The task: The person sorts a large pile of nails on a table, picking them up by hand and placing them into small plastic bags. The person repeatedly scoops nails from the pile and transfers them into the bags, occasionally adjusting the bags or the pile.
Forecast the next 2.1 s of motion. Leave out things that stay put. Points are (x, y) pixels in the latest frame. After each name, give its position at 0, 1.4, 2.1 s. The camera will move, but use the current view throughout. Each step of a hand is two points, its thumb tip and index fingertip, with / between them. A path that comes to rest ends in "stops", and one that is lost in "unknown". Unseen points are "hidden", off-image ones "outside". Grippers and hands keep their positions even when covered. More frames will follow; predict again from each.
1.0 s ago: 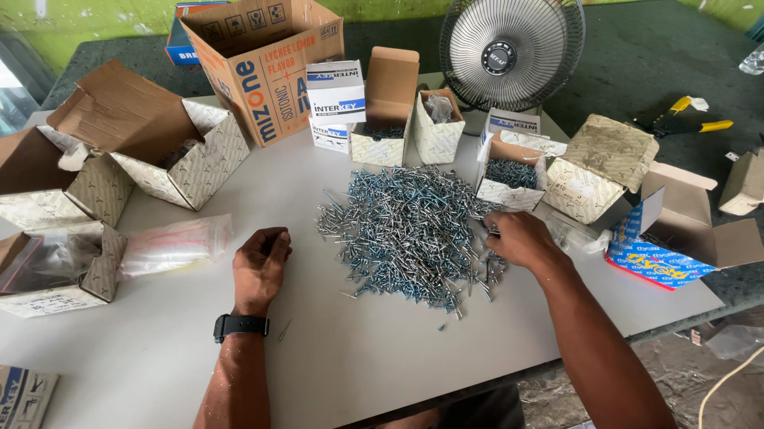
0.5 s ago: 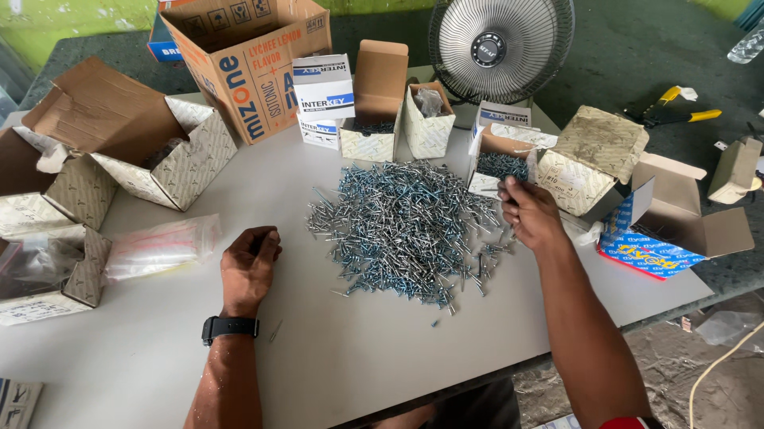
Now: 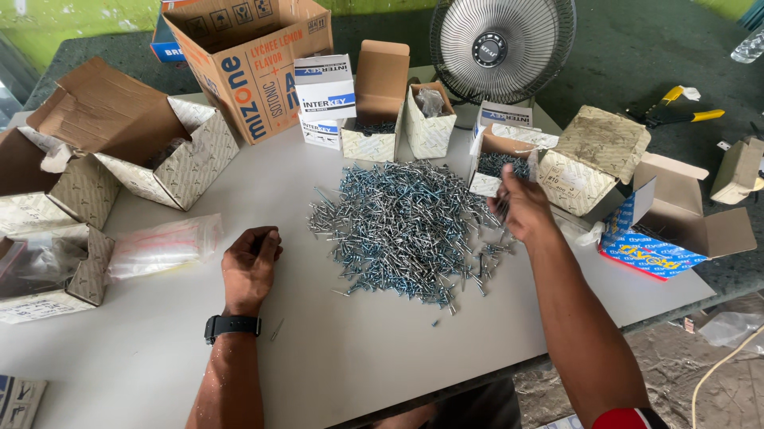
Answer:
right hand: (508, 161)/(503, 188) (472, 193)/(473, 194) (508, 191)/(489, 179)

